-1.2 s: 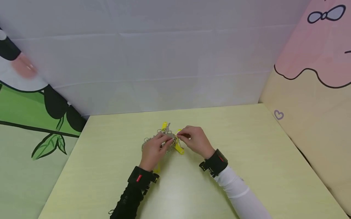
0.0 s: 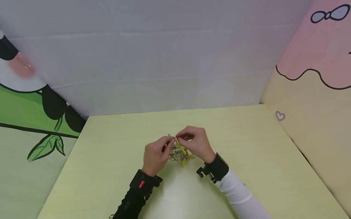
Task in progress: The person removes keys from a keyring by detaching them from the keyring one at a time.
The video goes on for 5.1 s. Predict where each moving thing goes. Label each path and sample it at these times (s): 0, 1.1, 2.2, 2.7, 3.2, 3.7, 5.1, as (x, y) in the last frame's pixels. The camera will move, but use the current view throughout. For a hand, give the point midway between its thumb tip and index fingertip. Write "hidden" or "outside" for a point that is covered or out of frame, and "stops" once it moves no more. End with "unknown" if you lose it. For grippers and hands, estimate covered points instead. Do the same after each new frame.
key with yellow tag: (182, 148) (185, 136) (179, 144) (177, 142) (176, 143) (176, 142) (178, 139)

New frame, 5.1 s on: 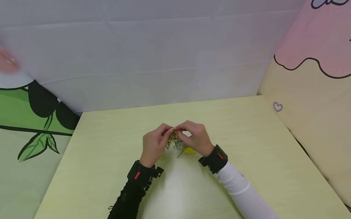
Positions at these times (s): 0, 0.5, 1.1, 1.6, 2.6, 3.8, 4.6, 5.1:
key with yellow tag: (175, 134) (174, 135) (173, 136) (175, 137) (179, 136) (182, 138) stops

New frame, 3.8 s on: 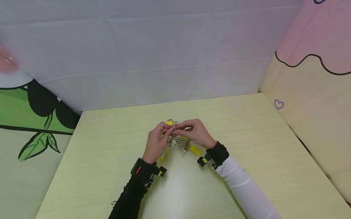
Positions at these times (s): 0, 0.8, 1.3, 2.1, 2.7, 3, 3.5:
key with yellow tag: (182, 137) (182, 138) (183, 137) (217, 118) (239, 122) stops
right hand: (170, 130) (171, 130) (172, 128) (209, 110) (232, 114) (233, 117) (232, 114)

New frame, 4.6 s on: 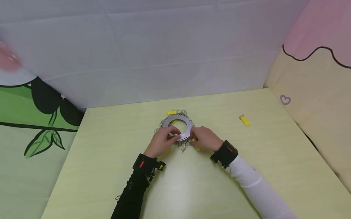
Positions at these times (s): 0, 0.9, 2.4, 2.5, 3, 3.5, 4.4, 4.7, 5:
metal keyring disc with rings and tagged keys: (177, 128) (173, 131) (171, 133) stops
key with yellow tag and white label: (194, 146) (195, 129) (197, 126) (196, 126) (190, 133) stops
left hand: (176, 136) (181, 133) (179, 128) stops
right hand: (187, 142) (184, 123) (183, 127) (183, 128) (184, 127) stops

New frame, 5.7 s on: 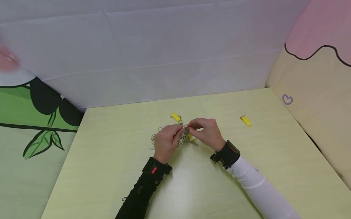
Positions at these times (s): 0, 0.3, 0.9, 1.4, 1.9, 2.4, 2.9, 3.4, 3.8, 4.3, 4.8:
key with yellow tag and white label: (190, 136) (191, 137) (193, 133) (191, 138) hidden hidden hidden hidden hidden (191, 131) (206, 122)
right hand: (183, 127) (182, 129) (181, 130) (178, 125) (178, 126) (177, 130) (177, 131) (179, 133) (178, 132) (182, 131) (198, 115)

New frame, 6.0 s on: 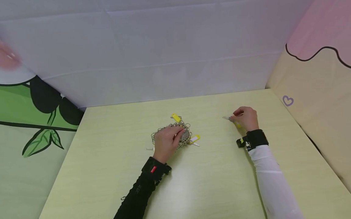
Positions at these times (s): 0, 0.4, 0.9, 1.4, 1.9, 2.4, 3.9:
left hand: (180, 131) (180, 131) (178, 129) (173, 125) (180, 134) (183, 133) (179, 129)
right hand: (227, 116) (227, 114) (191, 132) (185, 141) (184, 134) (183, 133) (182, 128)

